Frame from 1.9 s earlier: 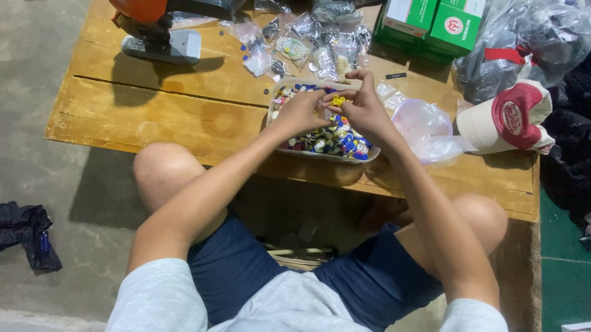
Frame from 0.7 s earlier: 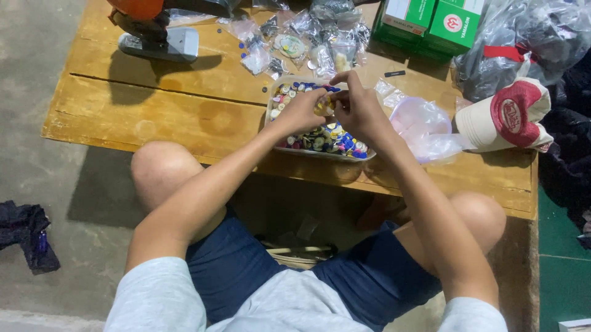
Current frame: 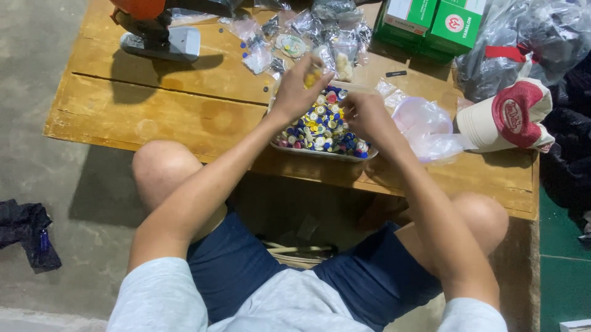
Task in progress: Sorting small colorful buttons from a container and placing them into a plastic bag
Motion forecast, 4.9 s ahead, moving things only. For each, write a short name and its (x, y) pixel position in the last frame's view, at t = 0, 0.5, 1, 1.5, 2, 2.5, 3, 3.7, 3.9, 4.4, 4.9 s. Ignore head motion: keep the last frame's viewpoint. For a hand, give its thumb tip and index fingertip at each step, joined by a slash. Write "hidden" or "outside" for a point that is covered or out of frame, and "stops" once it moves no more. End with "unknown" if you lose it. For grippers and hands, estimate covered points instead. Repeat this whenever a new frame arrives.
small clear bag of yellow buttons: (315, 74) (313, 86) (312, 97) (314, 95) (318, 101) (320, 103) (318, 85) (317, 102) stops
left hand: (334, 74)/(325, 68) (325, 92)/(316, 89) (319, 107)/(316, 99) (325, 107)/(323, 95) (322, 113)/(323, 98) (327, 116)/(328, 94) (329, 82)/(321, 72) (320, 114)/(315, 101) (321, 121)/(318, 93) (321, 115)/(316, 90) (327, 120)/(321, 93)
right hand: (348, 116)/(340, 109) (334, 118)/(334, 112) (326, 109)/(325, 102) (324, 104)/(328, 96) (325, 105)/(324, 92) (333, 101)/(327, 87) (351, 86)/(346, 80) (328, 103)/(328, 97) (327, 103)/(330, 94) (329, 95)/(329, 87) (336, 90)/(340, 84)

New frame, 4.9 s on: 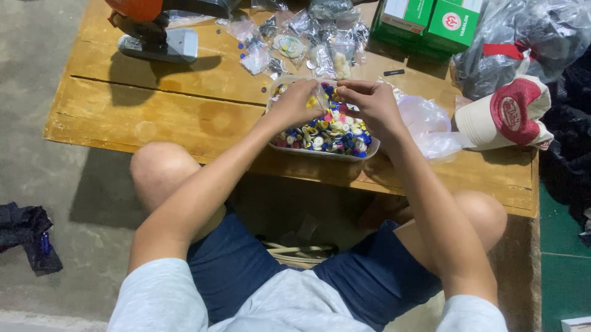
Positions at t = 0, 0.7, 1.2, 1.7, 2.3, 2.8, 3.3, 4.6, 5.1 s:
small clear bag of yellow buttons: (316, 100) (318, 102) (320, 103) (319, 100) (320, 97) (324, 109) (325, 108) (313, 97) (300, 84)
yellow button: (339, 89) (329, 95) (327, 92) hidden hidden hidden hidden hidden hidden
left hand: (325, 119)/(319, 92) (323, 121)/(324, 93) (329, 120)/(327, 96) (332, 119)/(328, 98) (333, 108)/(326, 87) (306, 145)/(284, 135) (230, 196)/(215, 184) (325, 107)/(327, 95) (315, 91)/(315, 90)
right hand: (333, 89)/(337, 83) (324, 100)/(325, 85) (331, 103)/(323, 82) (335, 100)/(327, 73) (345, 94)/(340, 81) (334, 100)/(339, 93) (336, 100)/(339, 95) (411, 291)/(382, 265) (315, 250)/(281, 213)

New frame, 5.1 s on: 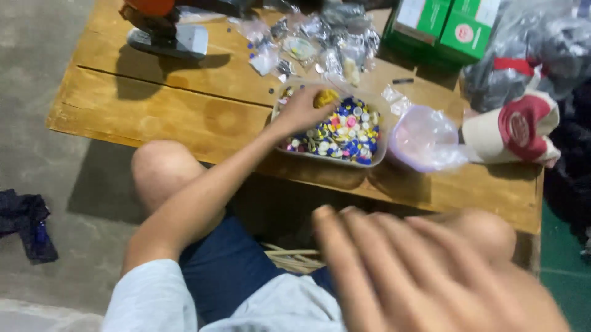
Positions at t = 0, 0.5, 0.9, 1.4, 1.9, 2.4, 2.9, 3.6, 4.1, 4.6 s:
small clear bag of yellow buttons: (326, 97) (333, 99) (326, 97) (327, 100) (327, 109) (328, 114) (319, 115) (328, 113) (328, 108) (331, 107)
left hand: (340, 105)/(339, 104) (353, 108)/(343, 95) (340, 104)/(330, 98) (335, 112)/(325, 105) (333, 115)/(335, 111) (331, 118)/(338, 113) (320, 115)/(322, 114) (331, 118)/(333, 112) (338, 114)/(338, 110) (344, 112)/(348, 104)
right hand: (352, 281)/(317, 237) (439, 171)/(432, 160) (347, 142)/(346, 129) (345, 126)/(345, 108) (339, 124)/(338, 114) (358, 116)/(352, 107) (344, 121)/(342, 115) (343, 120)/(339, 117) (349, 114)/(342, 111) (353, 116)/(346, 110)

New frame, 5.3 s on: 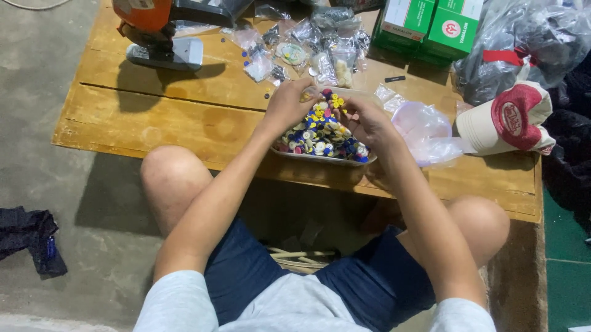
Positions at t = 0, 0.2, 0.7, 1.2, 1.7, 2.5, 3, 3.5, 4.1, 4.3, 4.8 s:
small clear bag of yellow buttons: (310, 95) (317, 98) (322, 111) (324, 110) (327, 113) (328, 107) (327, 104) (298, 78) (313, 114) (313, 113) (312, 104)
left hand: (322, 99)/(318, 94) (329, 108)/(320, 99) (333, 122)/(323, 106) (336, 124)/(325, 109) (337, 124)/(333, 103) (335, 117)/(343, 83) (340, 111)/(339, 80) (311, 66)/(311, 67) (314, 119)/(317, 111) (313, 118)/(316, 110) (318, 107)/(319, 102)
right hand: (341, 107)/(336, 96) (346, 106)/(339, 93) (337, 110)/(328, 97) (341, 112)/(330, 98) (345, 112)/(335, 89) (342, 103)/(345, 82) (352, 92)/(351, 86) (347, 112)/(345, 105) (329, 121)/(329, 116) (328, 119)/(322, 111) (324, 110)/(319, 107)

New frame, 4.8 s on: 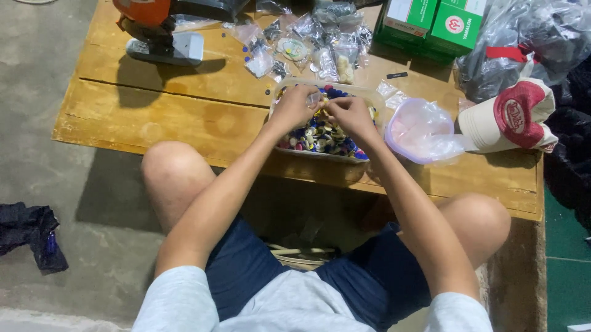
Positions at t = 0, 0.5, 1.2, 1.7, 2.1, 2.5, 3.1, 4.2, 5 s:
small clear bag of yellow buttons: (314, 101) (317, 102) (312, 103) (316, 109) (314, 106) (315, 111) (317, 102) (324, 109) (324, 108)
bunch of yellow buttons: (322, 103) (336, 101) hidden hidden hidden hidden (337, 96) hidden hidden
left hand: (320, 104)/(321, 98) (320, 109)/(326, 101) (312, 109)/(317, 99) (312, 113)/(319, 105) (315, 112)/(322, 102) (318, 118)/(320, 108) (329, 113)/(325, 102) (330, 123)/(331, 104) (335, 119)/(334, 102)
right hand: (326, 106)/(320, 103) (337, 97)/(334, 94) (326, 115)/(324, 108) (332, 113)/(327, 109) (329, 119)/(328, 117) (328, 120)/(326, 115) (336, 98)/(335, 91) (338, 106)/(327, 91) (327, 104)/(329, 89)

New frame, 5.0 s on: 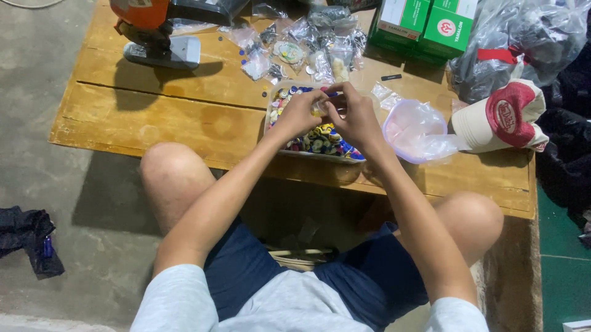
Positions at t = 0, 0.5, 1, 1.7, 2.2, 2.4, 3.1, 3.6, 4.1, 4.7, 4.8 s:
small clear bag of yellow buttons: (319, 110) (320, 106) (315, 94) (314, 91) (314, 92) (315, 90) (315, 95) (316, 104) (310, 101) (313, 112) (314, 112)
left hand: (330, 121)/(330, 104) (324, 119)/(332, 95) (332, 102)/(319, 96) (332, 94)/(320, 90) (331, 93)/(324, 87) (324, 80)/(327, 81) (332, 103)/(322, 87) (323, 113)/(319, 100) (320, 108)/(307, 95) (314, 118)/(316, 102) (314, 121)/(317, 103)
right hand: (323, 106)/(324, 91) (325, 105)/(326, 84) (337, 104)/(337, 98) (337, 117)/(332, 111) (337, 117)/(332, 109) (341, 112)/(333, 106) (337, 113)/(337, 108) (337, 110)/(338, 107) (339, 108)/(336, 102) (330, 126)/(323, 119) (333, 123)/(327, 118)

